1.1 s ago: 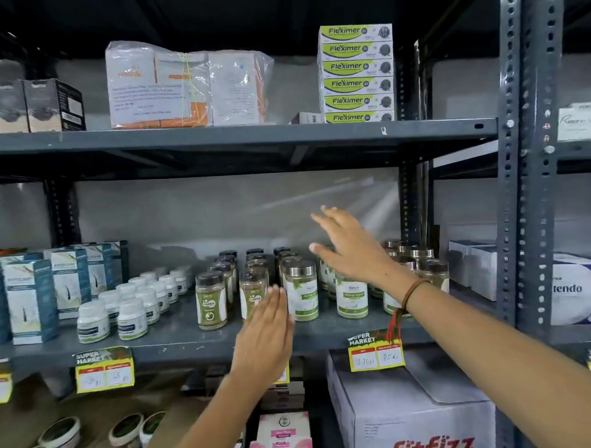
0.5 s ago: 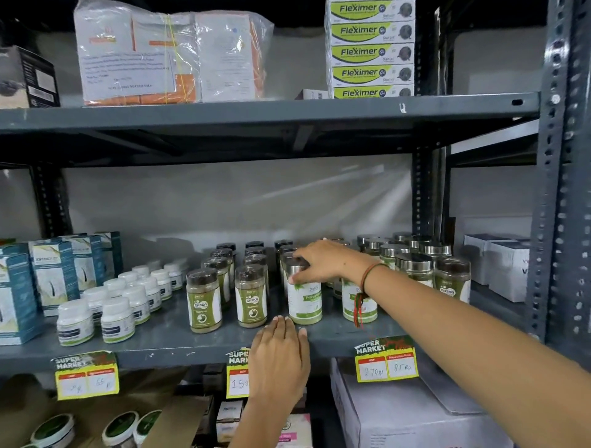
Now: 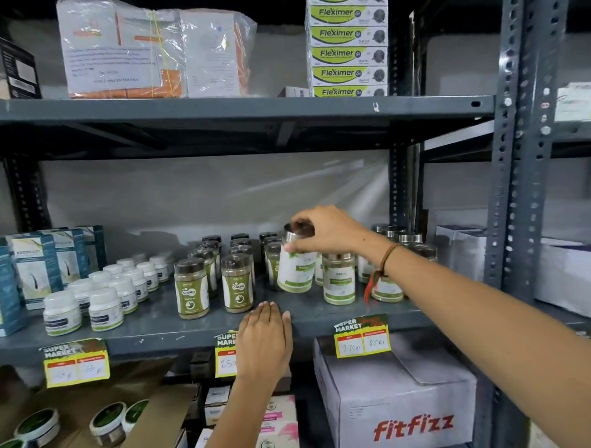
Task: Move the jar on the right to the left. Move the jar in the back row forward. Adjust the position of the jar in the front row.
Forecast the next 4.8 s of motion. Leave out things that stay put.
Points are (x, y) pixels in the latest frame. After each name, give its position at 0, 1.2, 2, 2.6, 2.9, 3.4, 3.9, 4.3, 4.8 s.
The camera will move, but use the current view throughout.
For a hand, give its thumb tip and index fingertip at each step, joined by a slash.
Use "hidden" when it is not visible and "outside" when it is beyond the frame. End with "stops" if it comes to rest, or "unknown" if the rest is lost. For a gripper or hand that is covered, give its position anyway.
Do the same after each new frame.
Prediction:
silver-lidded jar with white and green label: (296, 260) (458, 274) (450, 266) stops
dark-lidded jar with olive green label: (424, 254) (424, 254) (421, 269) (412, 219) (347, 205) (284, 267) (282, 278) stops
left hand: (285, 313)/(272, 304) (285, 319)/(273, 321) (286, 319)/(272, 317) (285, 318)/(272, 320) (285, 317)/(274, 316) (284, 316)/(274, 308) stops
right hand: (283, 247)/(292, 227) (433, 259)/(453, 247) (409, 263)/(404, 239) (402, 224)/(398, 199) (344, 208)/(341, 181) (278, 262)/(273, 239) (276, 270)/(266, 249) (304, 240)/(301, 219) (421, 241)/(442, 236)

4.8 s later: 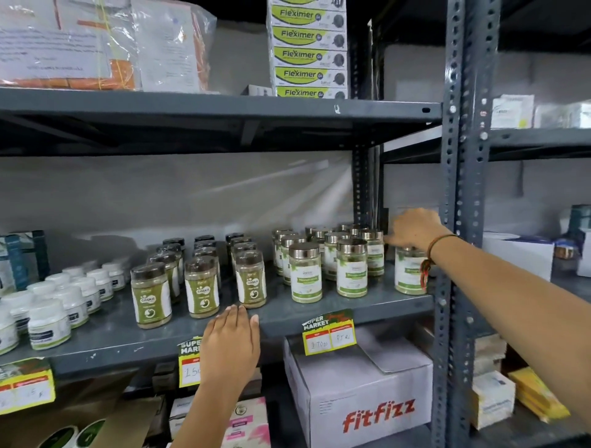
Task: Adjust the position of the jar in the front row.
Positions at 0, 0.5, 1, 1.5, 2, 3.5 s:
silver-lidded jar with white and green label: (410, 271) (401, 268) (396, 267) stops
silver-lidded jar with white and green label: (352, 268) (352, 268) (352, 268) (352, 270) (350, 270) (351, 256)
right hand: (382, 238)/(401, 233) (378, 247)/(397, 242) (366, 236)/(383, 230) (339, 258)/(344, 239) (338, 259)/(341, 235) (244, 260)/(246, 228)

